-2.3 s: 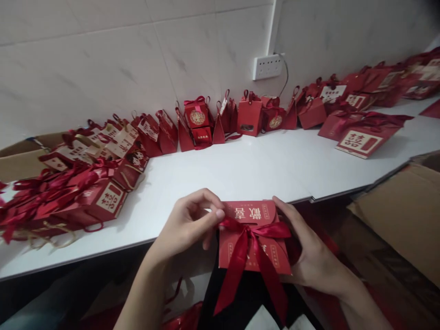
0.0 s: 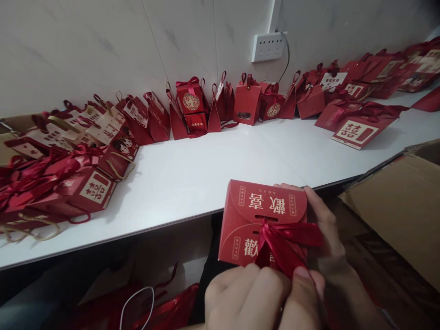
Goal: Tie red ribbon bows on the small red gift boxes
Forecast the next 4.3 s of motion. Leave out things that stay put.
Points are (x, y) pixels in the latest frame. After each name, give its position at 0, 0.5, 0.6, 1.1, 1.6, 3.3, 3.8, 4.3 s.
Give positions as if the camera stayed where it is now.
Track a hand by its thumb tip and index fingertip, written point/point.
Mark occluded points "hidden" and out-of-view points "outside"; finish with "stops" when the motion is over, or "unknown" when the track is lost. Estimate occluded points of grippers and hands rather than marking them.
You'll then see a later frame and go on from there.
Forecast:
red gift box with gold characters and bow: hidden hidden hidden (285, 200) (307, 196) outside outside hidden

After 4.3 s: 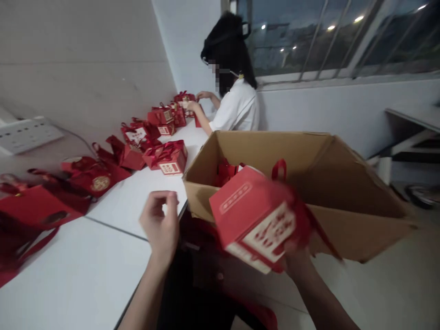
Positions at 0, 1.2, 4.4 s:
left hand: (177, 197)/(181, 200) (229, 196)/(233, 191) outside/(46, 315)

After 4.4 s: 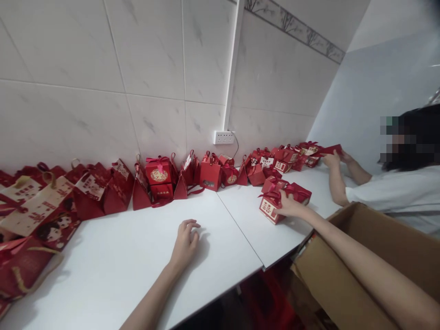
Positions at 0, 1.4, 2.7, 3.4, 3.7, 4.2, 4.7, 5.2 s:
red gift box with gold characters and bow: hidden (170, 242) (175, 234) (181, 218) (189, 210) (175, 226) (172, 228) (172, 227)
left hand: (194, 233)/(199, 229) (160, 223)/(155, 231) (164, 223)/(160, 231) (162, 224)/(160, 235) (158, 225)/(157, 233) (163, 223)/(163, 226) (182, 245)/(183, 245) (182, 247)/(183, 247)

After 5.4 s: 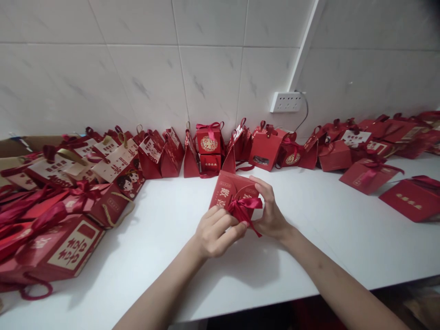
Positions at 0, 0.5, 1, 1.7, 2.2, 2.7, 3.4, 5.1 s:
red gift box with gold characters and bow: (236, 197) (235, 196) (239, 193) (245, 188) (237, 193) (240, 194) (242, 191) hidden
left hand: (243, 225)/(246, 225) (243, 225)/(246, 225) (219, 200)/(219, 203) (223, 193)/(223, 191) (201, 189)/(209, 187) (229, 212)/(233, 212) (202, 188)/(204, 193) unknown
right hand: (239, 216)/(258, 185) (238, 216)/(256, 185) (239, 213)/(257, 177) (262, 182)/(236, 190) (241, 213)/(265, 179) (241, 214)/(266, 183) (251, 202)/(255, 176) unknown

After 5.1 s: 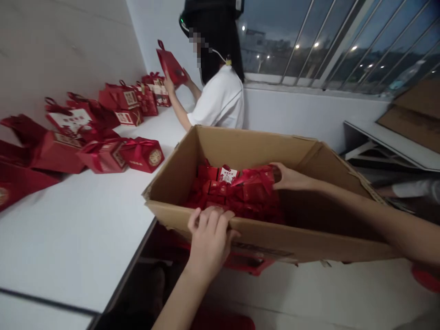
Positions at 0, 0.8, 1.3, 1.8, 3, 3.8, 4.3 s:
red gift box with gold characters and bow: (257, 185) (242, 218) (237, 208) hidden hidden hidden hidden
left hand: (235, 224)/(232, 217) (229, 226)/(235, 218) (232, 225)/(237, 215) (228, 249)/(231, 221) unknown
right hand: (268, 188)/(266, 167) (253, 235)/(248, 205) (246, 214)/(237, 205) (187, 165)/(186, 166) unknown

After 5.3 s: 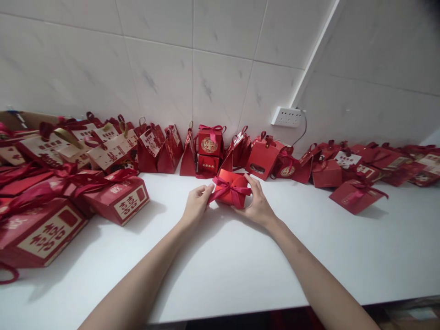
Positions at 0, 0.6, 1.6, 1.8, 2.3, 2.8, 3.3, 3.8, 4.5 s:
dark red gift box with gold emblem and bow: (231, 189) (244, 176) (230, 191) (230, 191) (231, 192) (230, 192) (230, 191) (236, 180) (241, 181)
left hand: (215, 183)/(208, 198) (216, 196)/(213, 204) (216, 186)/(213, 180) (216, 188)/(215, 192) (228, 204)/(231, 204) (225, 205)/(229, 205) (222, 205)/(228, 206) (220, 207)/(229, 196) (222, 207)/(233, 198)
right hand: (233, 204)/(244, 172) (239, 192)/(260, 167) (234, 207)/(244, 177) (234, 207)/(243, 177) (233, 208)/(248, 178) (233, 208)/(246, 179) (233, 209)/(244, 180) (251, 179)/(235, 183) (257, 177)/(237, 180)

